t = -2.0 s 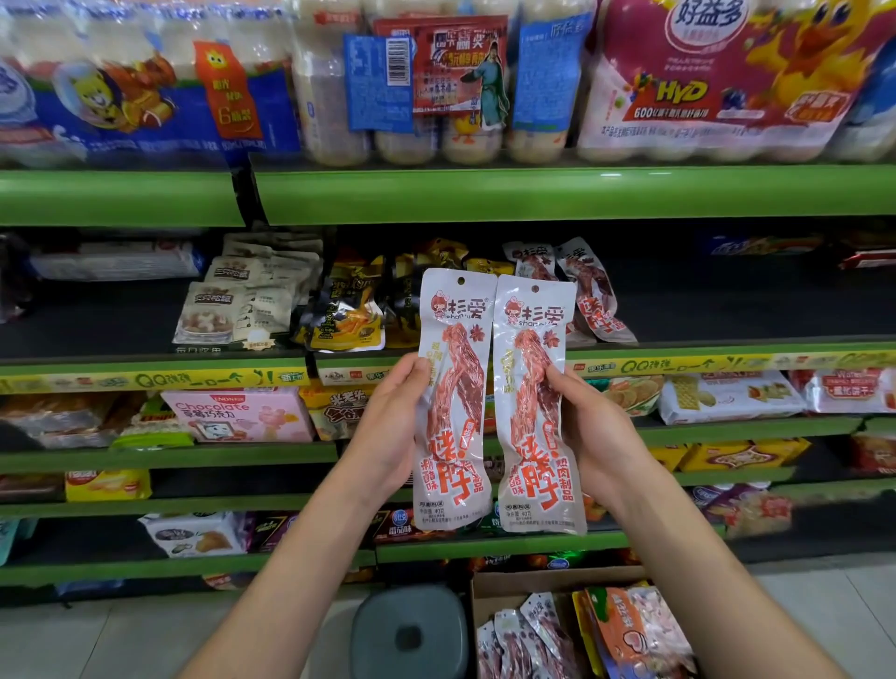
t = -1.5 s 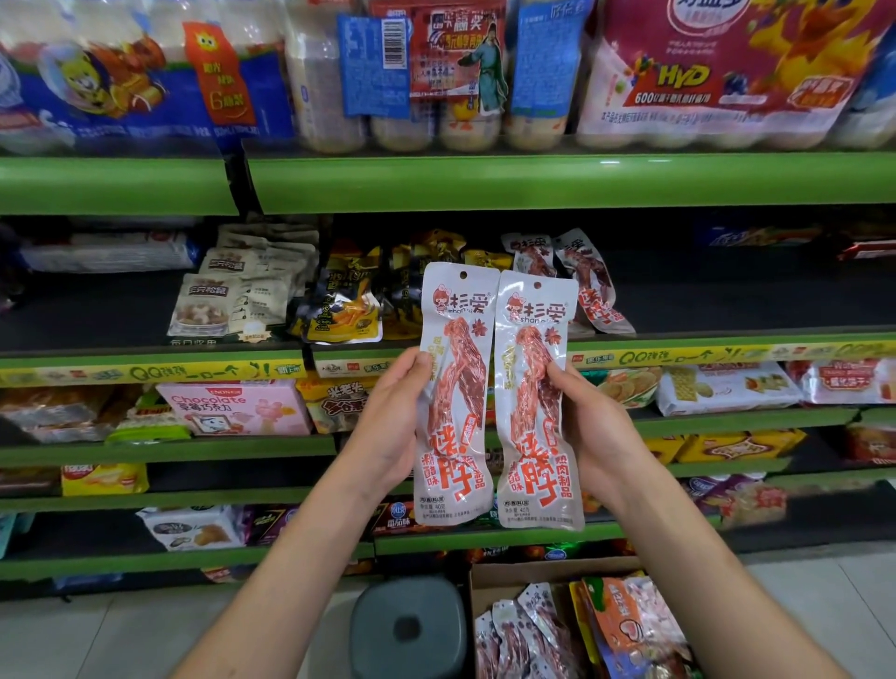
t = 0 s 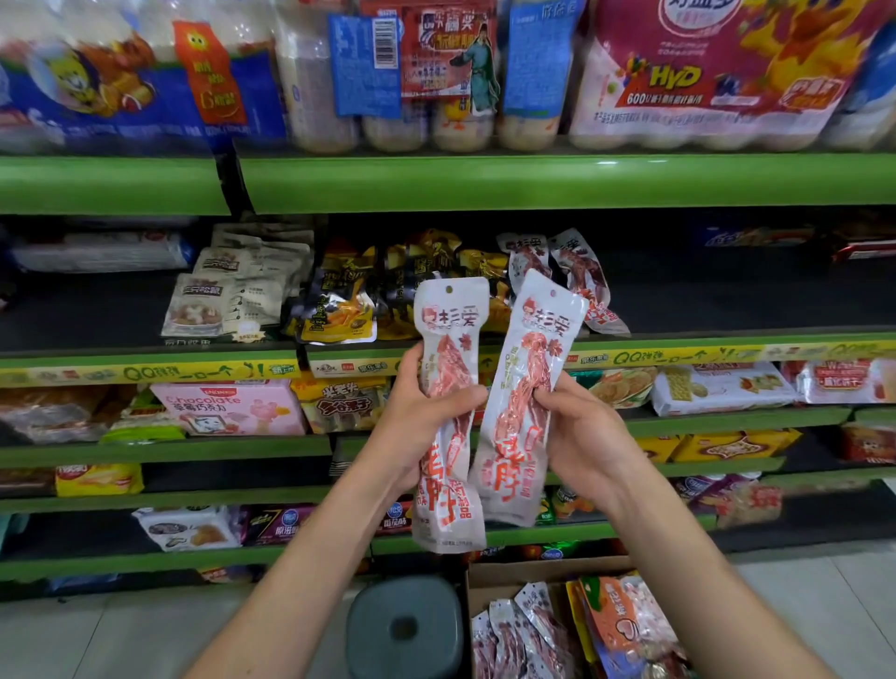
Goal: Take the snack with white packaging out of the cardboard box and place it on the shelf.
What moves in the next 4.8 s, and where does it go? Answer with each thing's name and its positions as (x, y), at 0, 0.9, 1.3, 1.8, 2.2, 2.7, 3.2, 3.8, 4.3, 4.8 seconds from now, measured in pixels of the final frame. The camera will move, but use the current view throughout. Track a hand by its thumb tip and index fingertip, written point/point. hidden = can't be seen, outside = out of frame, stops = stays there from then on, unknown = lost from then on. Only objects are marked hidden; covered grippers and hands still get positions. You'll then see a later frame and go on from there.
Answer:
white snack packet with red print: (449, 413) (423, 396) (418, 399) (409, 400) (398, 406) (419, 409) (492, 413) (664, 271) (662, 262) (604, 275)
white snack packet with red print: (526, 399) (525, 402) (516, 402) (503, 404) (492, 407) (508, 411) (602, 412) (792, 330) (734, 299) (673, 286)
left hand: (488, 389)/(449, 342) (411, 348)/(460, 354) (412, 349)/(471, 372) (406, 351)/(469, 372) (396, 358)/(451, 371) (397, 356)/(454, 358) (502, 369)/(484, 342) (653, 243)/(682, 237) (643, 232)/(664, 235) (618, 237)/(619, 253)
right hand: (528, 395)/(508, 366) (540, 364)/(498, 363) (533, 363)/(485, 362) (521, 363)/(473, 364) (510, 366)/(462, 368) (529, 367)/(484, 369) (611, 365)/(564, 361) (763, 294)/(751, 293) (717, 259)/(714, 266) (657, 262)/(656, 262)

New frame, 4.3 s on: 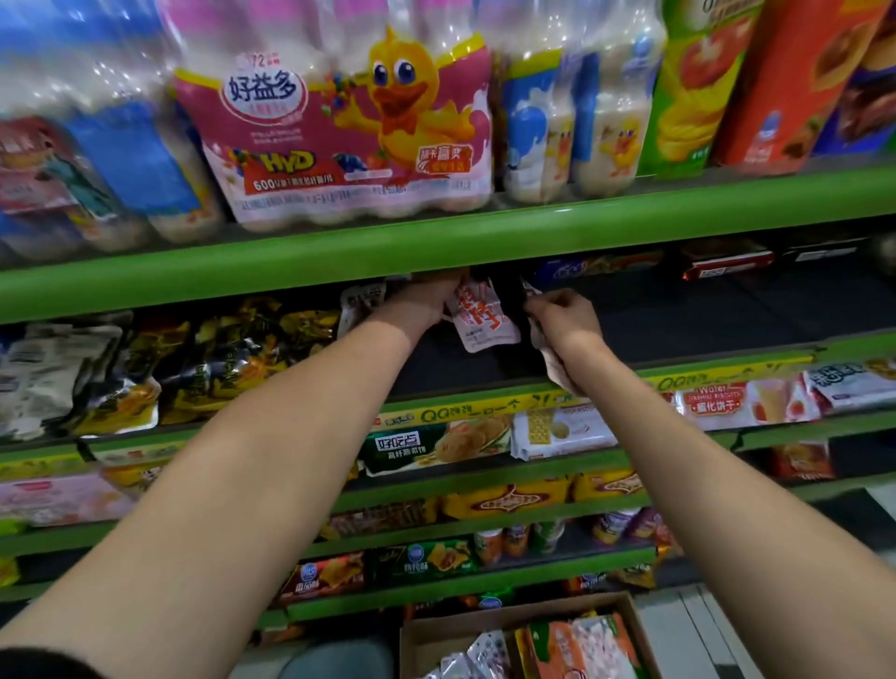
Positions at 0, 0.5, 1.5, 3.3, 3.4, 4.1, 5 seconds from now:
white snack packet with red print: (477, 308) (421, 327) (400, 346) hidden hidden hidden hidden
white snack packet with red print: (549, 340) (497, 330) (456, 332) hidden hidden hidden hidden
left hand: (459, 278)/(466, 282) (430, 287)/(437, 301) (430, 309)/(420, 298) outside outside outside outside
right hand: (523, 301)/(528, 307) (472, 308)/(480, 306) (454, 323)/(452, 303) outside outside outside outside

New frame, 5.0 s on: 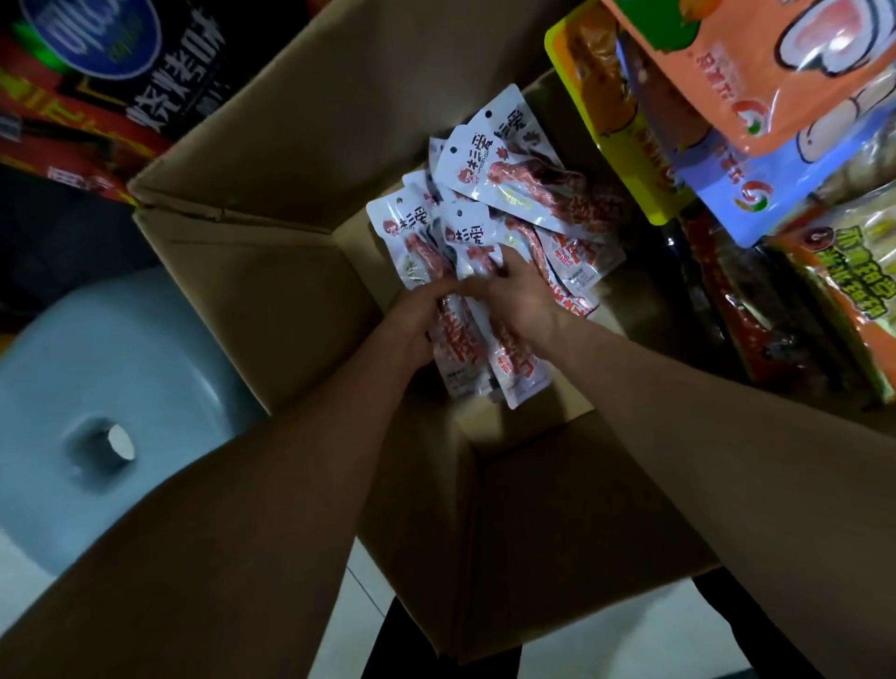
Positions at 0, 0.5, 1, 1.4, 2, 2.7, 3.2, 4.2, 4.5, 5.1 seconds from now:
white snack packet with red print: (496, 305) (541, 367) hidden hidden hidden hidden hidden hidden hidden hidden
white snack packet with red print: (431, 291) (429, 350) hidden hidden hidden hidden hidden hidden hidden hidden
left hand: (468, 286)/(470, 285) (476, 341)/(459, 328) unknown
right hand: (452, 282)/(473, 262) (482, 351)/(498, 308) unknown

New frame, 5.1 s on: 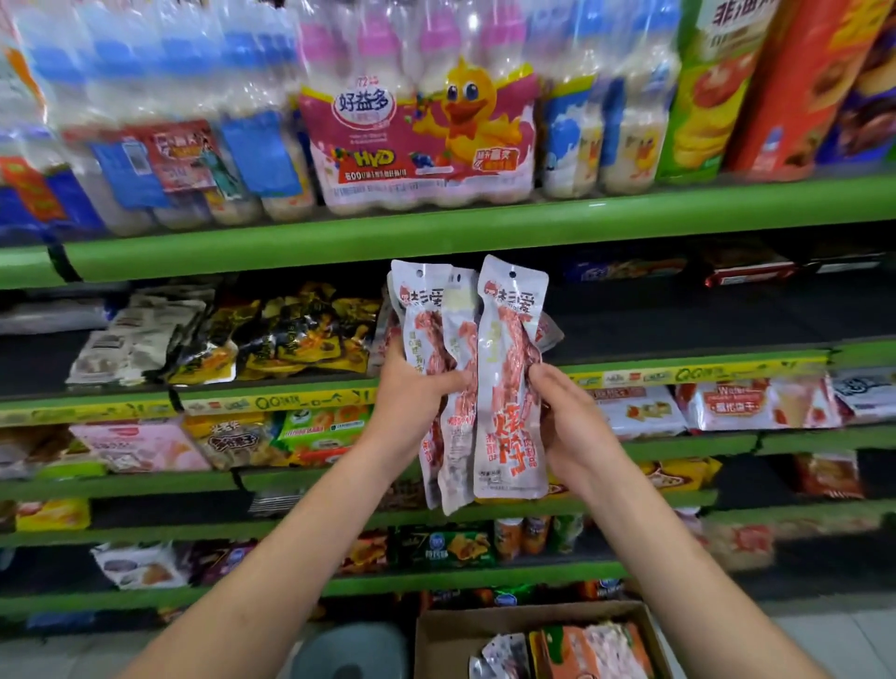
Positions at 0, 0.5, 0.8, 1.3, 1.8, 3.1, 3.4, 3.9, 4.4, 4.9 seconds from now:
white snack packet with red print: (510, 378) (527, 380) (537, 382) (553, 384) (562, 303) (555, 315) stops
white snack packet with red print: (459, 391) (445, 389) (438, 388) (425, 403) (409, 396) (434, 386) (444, 405) (495, 424) (513, 431) (507, 422)
white snack packet with red print: (424, 381) (409, 380) (402, 378) (387, 397) (371, 392) (399, 384) (402, 401) (392, 412) stops
left hand: (473, 381)/(451, 335) (454, 380)/(434, 336) (445, 378)/(422, 337) (432, 388)/(413, 352) (416, 383)/(397, 348) (441, 363)/(418, 341) (430, 394)/(432, 363) (424, 388)/(432, 372) (429, 383)/(428, 359) (429, 385)/(425, 359)

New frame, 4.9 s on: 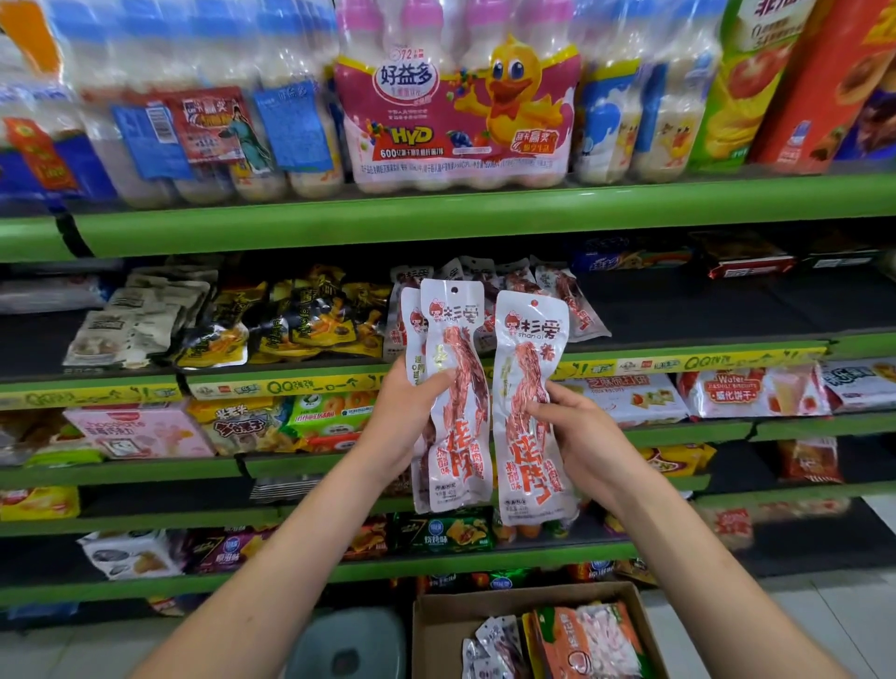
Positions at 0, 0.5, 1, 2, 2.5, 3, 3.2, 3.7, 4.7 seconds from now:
white snack packet with red print: (531, 407) (526, 397) (522, 395) hidden hidden (516, 416) (495, 403) (440, 393) (416, 299)
white snack packet with red print: (456, 395) (455, 395) (453, 395) hidden hidden (448, 427) (435, 429) (419, 401) (429, 304)
white snack packet with red print: (416, 396) (415, 397) (417, 395) hidden hidden (417, 429) (412, 430) (396, 392) (308, 387)

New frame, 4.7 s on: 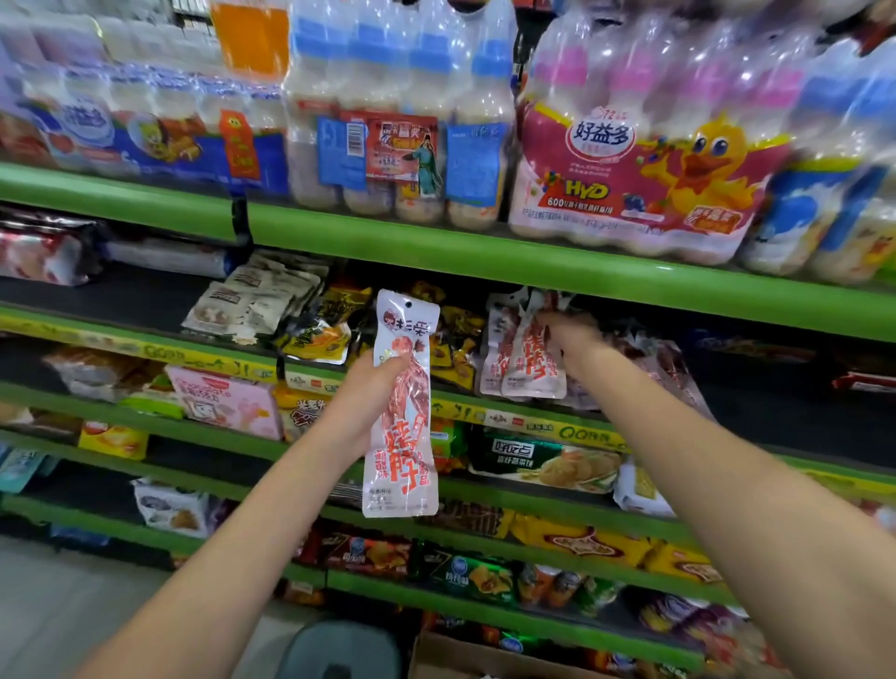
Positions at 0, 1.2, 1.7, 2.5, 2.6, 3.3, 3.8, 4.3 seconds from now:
white snack packet with red print: (536, 346) (577, 348) (633, 360) stops
white snack packet with red print: (526, 346) (558, 346) hidden hidden hidden hidden hidden hidden
white snack packet with red print: (402, 405) (481, 391) (569, 427) (628, 411) (623, 405) (621, 381) (618, 364) (624, 364)
left hand: (408, 356)/(410, 352) (492, 345)/(476, 345) (552, 345)/(570, 370) (618, 480)/(608, 446) (605, 466)/(602, 427) (553, 385)/(555, 361) (548, 381)/(561, 379) (572, 410)/(566, 388)
right hand: (535, 315)/(536, 322) (545, 370)/(536, 368) (556, 413)/(547, 395) (621, 405)/(573, 409) (637, 397)/(577, 398) (624, 402)/(632, 388) (640, 383)/(631, 367) (631, 424)/(627, 409)

